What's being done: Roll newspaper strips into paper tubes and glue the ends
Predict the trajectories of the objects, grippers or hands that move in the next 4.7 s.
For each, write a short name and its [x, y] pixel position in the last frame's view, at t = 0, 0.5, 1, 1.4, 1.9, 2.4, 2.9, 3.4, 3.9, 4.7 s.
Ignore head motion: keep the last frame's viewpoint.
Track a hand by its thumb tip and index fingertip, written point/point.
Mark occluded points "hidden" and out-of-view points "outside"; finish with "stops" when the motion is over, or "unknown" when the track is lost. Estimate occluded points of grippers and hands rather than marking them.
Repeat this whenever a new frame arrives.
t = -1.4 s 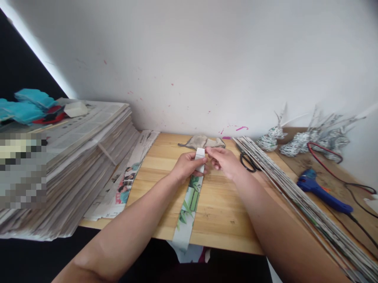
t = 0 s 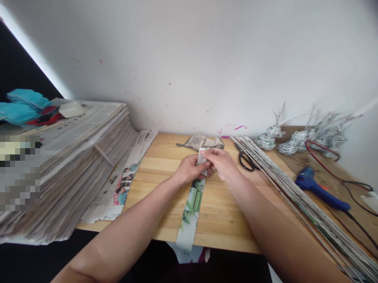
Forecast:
left hand: [213, 163]/[211, 166] [212, 162]/[211, 166] [214, 167]/[211, 168] [214, 162]/[211, 167] [213, 164]/[213, 168] [215, 164]/[214, 169] [214, 163]/[212, 171] [214, 164]/[212, 169] [213, 161]/[213, 170] [206, 154]/[210, 158]
right hand: [200, 151]/[207, 157] [202, 154]/[202, 157] [201, 151]/[206, 156] [201, 152]/[206, 155] [207, 150]/[202, 154] [201, 155]/[202, 159] [201, 153]/[204, 158] [201, 153]/[206, 157] [201, 153]/[207, 158] [207, 153]/[207, 144]

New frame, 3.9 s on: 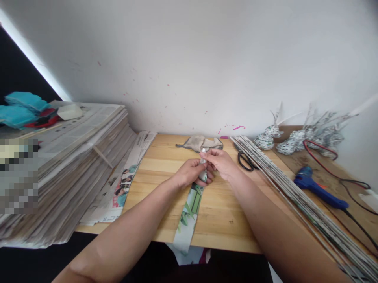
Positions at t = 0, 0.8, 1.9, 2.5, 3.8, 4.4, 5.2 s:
gray-beige cloth rag: [201, 143] [201, 142] [200, 145] [201, 145] [210, 144] stops
left hand: [212, 162]/[212, 170] [205, 155]/[209, 158] [206, 157]/[205, 160] [206, 156]/[202, 159] [207, 157]/[204, 160] [206, 158]/[207, 160] [210, 159]/[210, 160]
right hand: [200, 153]/[206, 159] [206, 154]/[206, 144] [210, 150]/[210, 154] [209, 146]/[209, 153] [203, 151]/[201, 158] [204, 150]/[204, 155] [201, 149]/[207, 155]

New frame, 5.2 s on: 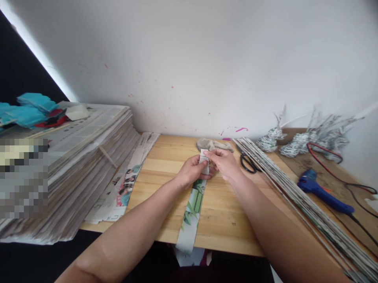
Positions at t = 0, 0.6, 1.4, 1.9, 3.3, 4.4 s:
left hand: [213, 161]/[213, 161] [212, 160]/[209, 163] [211, 161]/[209, 166] [215, 163]/[213, 166] [218, 168]/[217, 171] [219, 172]/[221, 176]
right hand: [204, 151]/[210, 157] [203, 157]/[203, 160] [201, 153]/[207, 159] [204, 154]/[207, 158] [204, 158]/[208, 161] [206, 156]/[210, 161]

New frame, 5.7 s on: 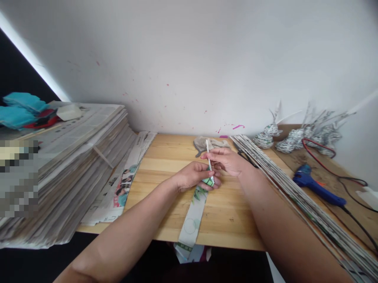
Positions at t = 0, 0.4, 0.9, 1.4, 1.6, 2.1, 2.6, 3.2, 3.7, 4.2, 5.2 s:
printed newspaper strip: [199, 198] [200, 197] [200, 196] [201, 195] [199, 193] [196, 186] [197, 186] [196, 186] [200, 192] stops
left hand: [217, 173]/[220, 176] [217, 173]/[220, 176] [217, 174]/[221, 176] [217, 173]/[221, 178] [213, 167]/[218, 171] [196, 150]/[201, 150] [196, 151]/[201, 150] [200, 154]/[206, 157] [215, 170]/[220, 174] [216, 172]/[220, 177] [218, 177]/[222, 181]
right hand: [206, 153]/[204, 158] [205, 153]/[206, 157] [206, 152]/[207, 157] [207, 153]/[202, 158] [207, 152]/[202, 157] [199, 160]/[200, 157] [203, 162]/[202, 163] [208, 150]/[205, 151] [203, 152]/[203, 157] [205, 151]/[203, 156] [207, 153]/[205, 157]

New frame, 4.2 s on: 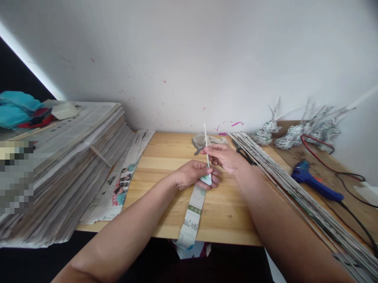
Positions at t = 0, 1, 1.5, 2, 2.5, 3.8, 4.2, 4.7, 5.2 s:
printed newspaper strip: [200, 190] [199, 190] [202, 189] [202, 188] [203, 187] [203, 176] stops
left hand: [215, 170]/[219, 174] [216, 174]/[221, 178] [217, 174]/[221, 179] [215, 174]/[220, 179] [215, 172]/[220, 179] [195, 149]/[195, 148] [193, 150]/[195, 148] [195, 151]/[197, 149] [198, 152]/[198, 151]
right hand: [204, 148]/[202, 153] [206, 150]/[204, 155] [206, 148]/[207, 153] [207, 149]/[205, 154] [206, 151]/[201, 156] [198, 154]/[202, 154] [200, 153]/[204, 153] stops

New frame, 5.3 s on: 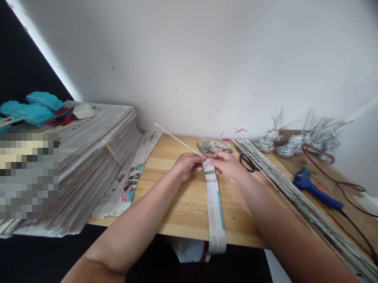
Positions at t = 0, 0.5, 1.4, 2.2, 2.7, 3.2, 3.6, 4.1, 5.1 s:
printed newspaper strip: [212, 182] [215, 186] [212, 187] [208, 184] [206, 185] [205, 185] [207, 184] [202, 184] [202, 183]
left hand: [207, 158]/[207, 158] [213, 166]/[211, 161] [208, 166]/[208, 160] [205, 163]/[207, 159] [210, 161]/[207, 161] stops
right hand: [207, 159]/[210, 161] [211, 167]/[211, 165] [211, 168]/[208, 164] [213, 169]/[206, 164] [212, 169]/[205, 167] [208, 168]/[209, 167] [210, 168]/[212, 170] [208, 167]/[211, 173] [208, 171]/[210, 176]

